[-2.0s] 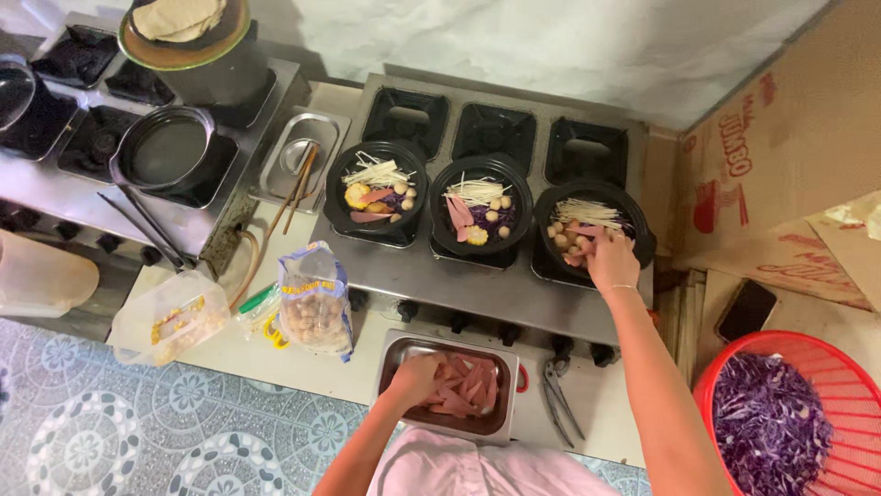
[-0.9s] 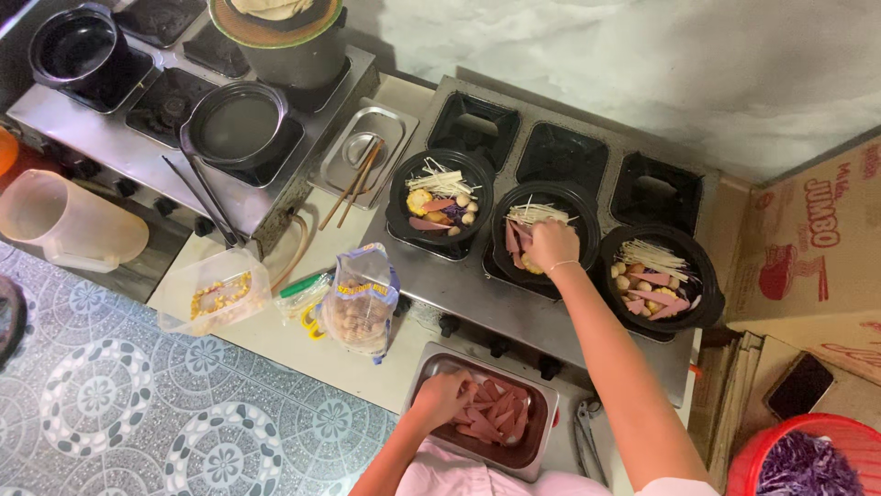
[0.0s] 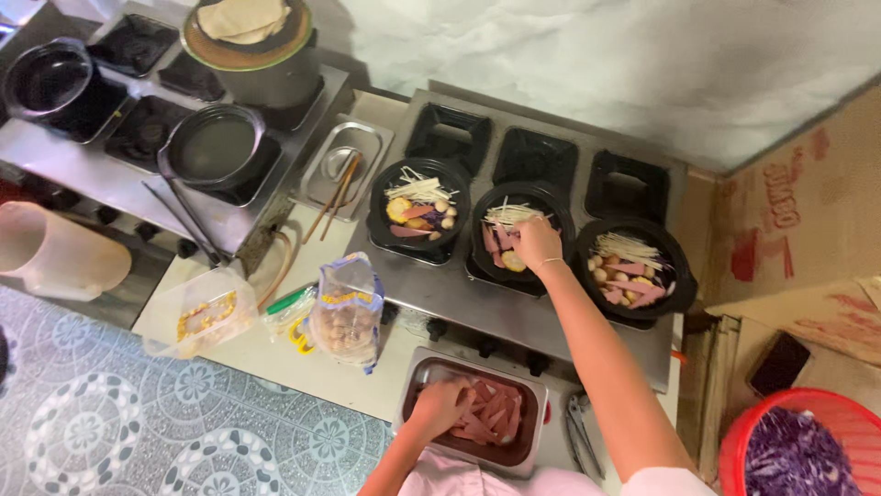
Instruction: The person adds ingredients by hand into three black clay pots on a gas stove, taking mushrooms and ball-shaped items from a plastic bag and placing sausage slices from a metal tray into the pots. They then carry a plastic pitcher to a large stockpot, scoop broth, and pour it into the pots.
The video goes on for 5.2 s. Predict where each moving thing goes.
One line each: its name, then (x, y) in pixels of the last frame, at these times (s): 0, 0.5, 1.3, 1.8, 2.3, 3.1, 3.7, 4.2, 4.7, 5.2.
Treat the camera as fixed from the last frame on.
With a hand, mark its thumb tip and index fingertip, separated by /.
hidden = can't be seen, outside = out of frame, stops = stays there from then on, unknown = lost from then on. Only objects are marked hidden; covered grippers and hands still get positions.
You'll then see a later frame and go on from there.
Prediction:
pink sausage slice: (530, 245) (528, 253) (551, 252) stops
pink sausage slice: hidden hidden hidden (521, 375) (553, 384) (648, 282) (628, 278) stops
pink sausage slice: hidden hidden hidden hidden hidden hidden hidden (549, 417) (549, 422) (584, 413)
left hand: (476, 391)/(471, 387) (474, 393)/(470, 387) (485, 401)/(487, 392) (519, 373)/(517, 361) (552, 392)/(548, 368) (506, 386)/(506, 368) (478, 397)/(473, 379) (491, 389)/(469, 374) (511, 396)/(506, 397) (587, 333)/(586, 326)
right hand: (506, 230)/(511, 234) (523, 235)/(530, 230) (643, 297)/(635, 285) (520, 393)/(517, 374) (556, 399)/(560, 379) (653, 282)/(656, 267) (569, 372)/(569, 364) (551, 425)/(546, 418) (542, 429)/(540, 416) (573, 424)/(567, 421)

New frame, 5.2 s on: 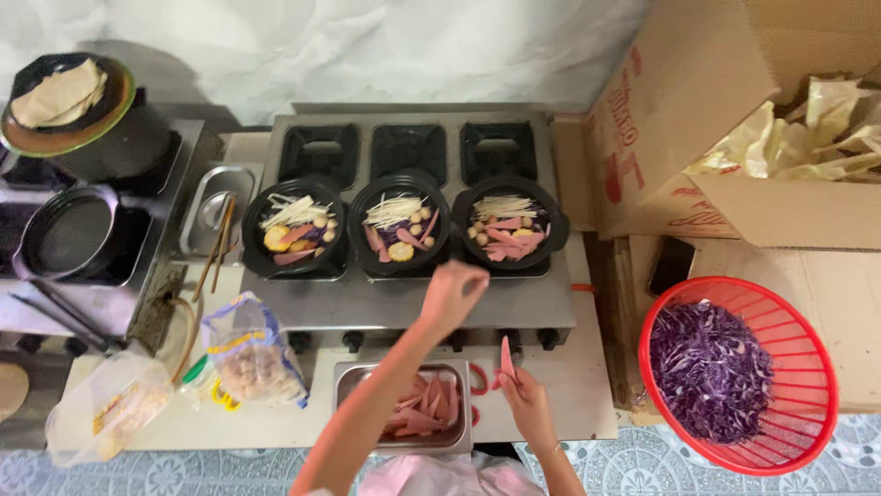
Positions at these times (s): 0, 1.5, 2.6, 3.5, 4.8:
pink sausage slice: (507, 358) (536, 347) (544, 348) (454, 339) hidden
left hand: (483, 284)/(482, 279) (475, 226)/(471, 223) (495, 236)/(498, 227) (439, 339)/(440, 326) (329, 404)/(331, 391)
right hand: (499, 371)/(495, 372) (528, 367)/(520, 369) (536, 364)/(526, 363) (467, 353)/(468, 351) (437, 250)/(432, 245)

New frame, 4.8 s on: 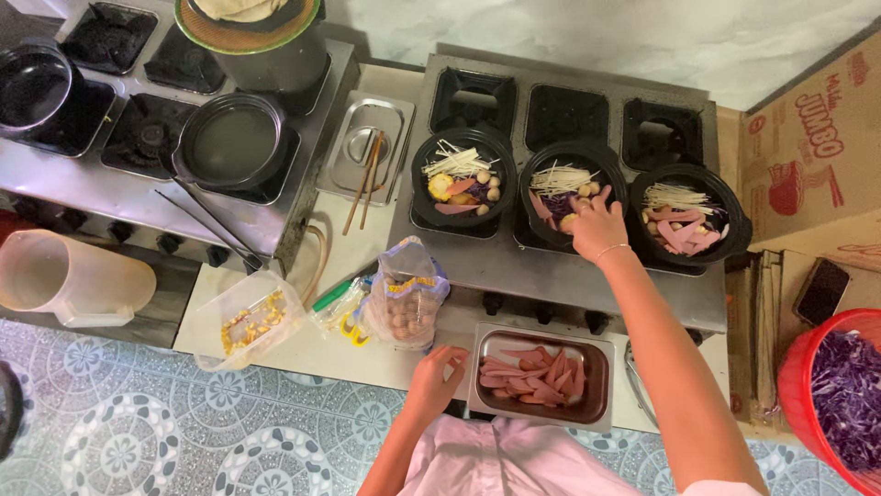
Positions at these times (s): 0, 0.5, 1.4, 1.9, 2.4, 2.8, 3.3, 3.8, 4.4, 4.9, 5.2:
rectangular metal tray of sausage slices: (541, 375) (541, 375) (556, 411) (643, 442) (690, 446) (722, 469) outside outside outside outside hidden
red basket of purple cabbage: (843, 393) (843, 393) (843, 393) (843, 393) (843, 393) (843, 393) (855, 424) outside outside stops
left hand: (462, 367)/(465, 354) (468, 375)/(463, 359) (483, 362)/(472, 364) (549, 391)/(540, 392) (598, 383)/(586, 391) (602, 355)/(604, 368) (771, 443)/(752, 420) (828, 403)/(822, 394) (800, 416)/(796, 420) (713, 413)/(715, 411) (553, 462)/(549, 446)
right hand: (582, 232)/(572, 226) (596, 283)/(600, 283) (609, 419)/(613, 410) (679, 438)/(679, 438) (725, 448)/(720, 429) outside/(747, 491) outside outside outside (835, 429)/(813, 423) (632, 391)/(616, 395)

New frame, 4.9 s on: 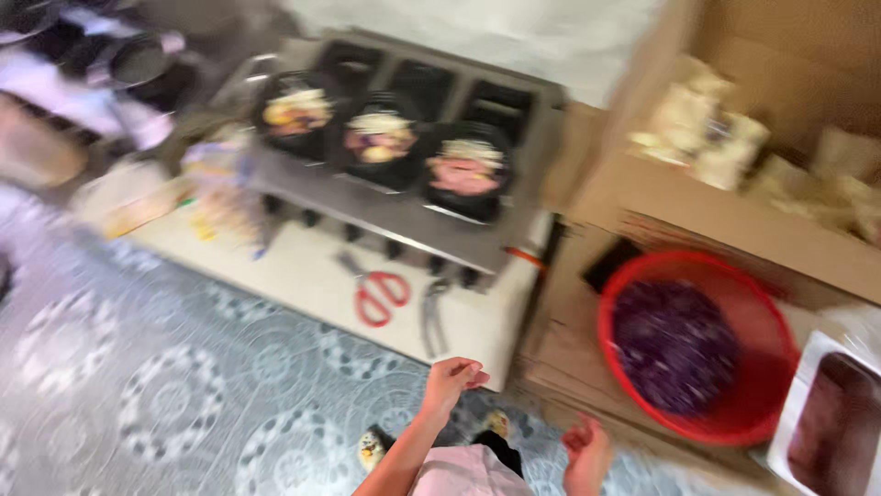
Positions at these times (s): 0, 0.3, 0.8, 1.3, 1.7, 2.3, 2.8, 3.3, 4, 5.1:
translucent plastic pitcher: (38, 145) (38, 145) (38, 145) (38, 145) (38, 145) outside outside outside outside outside
left hand: (478, 361)/(484, 362) (305, 357)/(314, 348) (122, 333)/(125, 345) (50, 280)/(57, 274) outside outside outside outside outside outside
right hand: (599, 408)/(586, 401) (398, 317)/(389, 320) (187, 274)/(182, 281) (65, 207)/(62, 210) (36, 158)/(48, 148) outside outside outside outside outside

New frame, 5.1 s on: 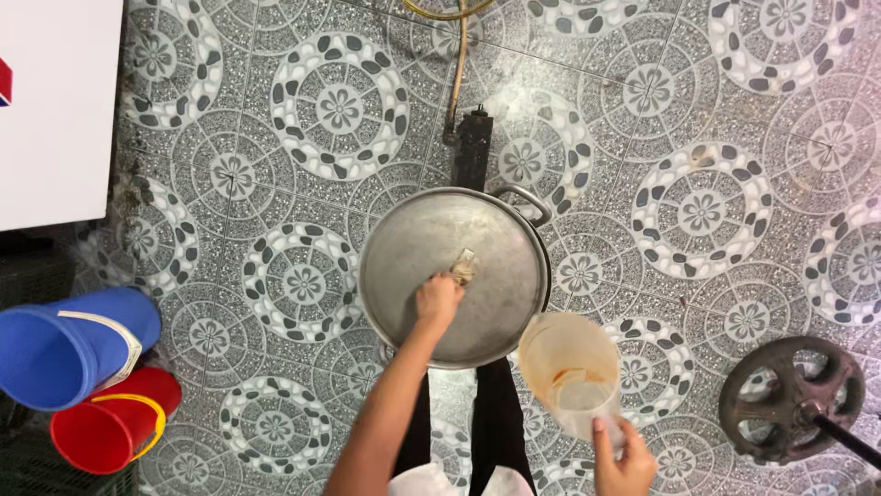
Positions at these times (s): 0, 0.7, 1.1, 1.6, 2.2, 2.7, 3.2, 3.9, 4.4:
translucent plastic pitcher: (570, 372) (472, 268) (431, 287) (447, 253) (457, 237) (533, 404) outside outside outside
large round metal lid with cloth-wrapped handle: (453, 278) (285, 349) (278, 380) (293, 382) (293, 377) (278, 366) (466, 454) outside outside
left hand: (465, 274)/(452, 272) (277, 371)/(269, 385) (276, 409)/(275, 408) (292, 410)/(284, 400) (290, 401)/(282, 399) (284, 375)/(265, 368) outside outside outside
right hand: (597, 408)/(610, 402) (450, 237)/(467, 239) (435, 248)/(452, 254) (475, 201)/(484, 202) (496, 248)/(489, 258) (579, 442)/(574, 437) outside outside outside

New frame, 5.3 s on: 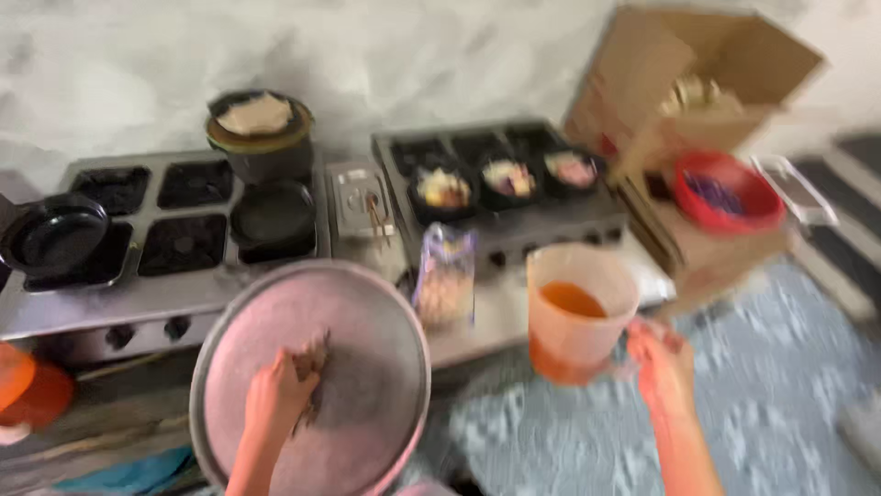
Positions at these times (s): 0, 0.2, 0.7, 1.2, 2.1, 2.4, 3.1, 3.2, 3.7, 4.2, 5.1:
translucent plastic pitcher: (580, 314) (547, 258) (502, 226) (505, 222) (503, 214) (502, 212) (558, 206) (563, 206) (567, 203) (566, 202) (593, 197)
large round metal lid with cloth-wrapped handle: (311, 382) (327, 358) (332, 326) (340, 325) (343, 326) (342, 328) (353, 319) (354, 318) stops
left hand: (315, 372)/(293, 359) (331, 355)/(310, 345) (340, 327)/(322, 320) (348, 328)/(331, 323) (351, 328)/(331, 326) (351, 330)/(330, 328) (363, 322)/(343, 316) (364, 322)/(346, 316) (365, 322)/(347, 316) stops
right hand: (635, 329)/(642, 336) (589, 252)/(594, 260) (508, 203)/(527, 213) (499, 199)/(520, 205) (490, 188)/(509, 193) (505, 187)/(515, 194) (555, 182)/(571, 186) (555, 182)/(571, 186) (554, 179)/(571, 182) (551, 179)/(569, 183) (606, 171)/(620, 182)

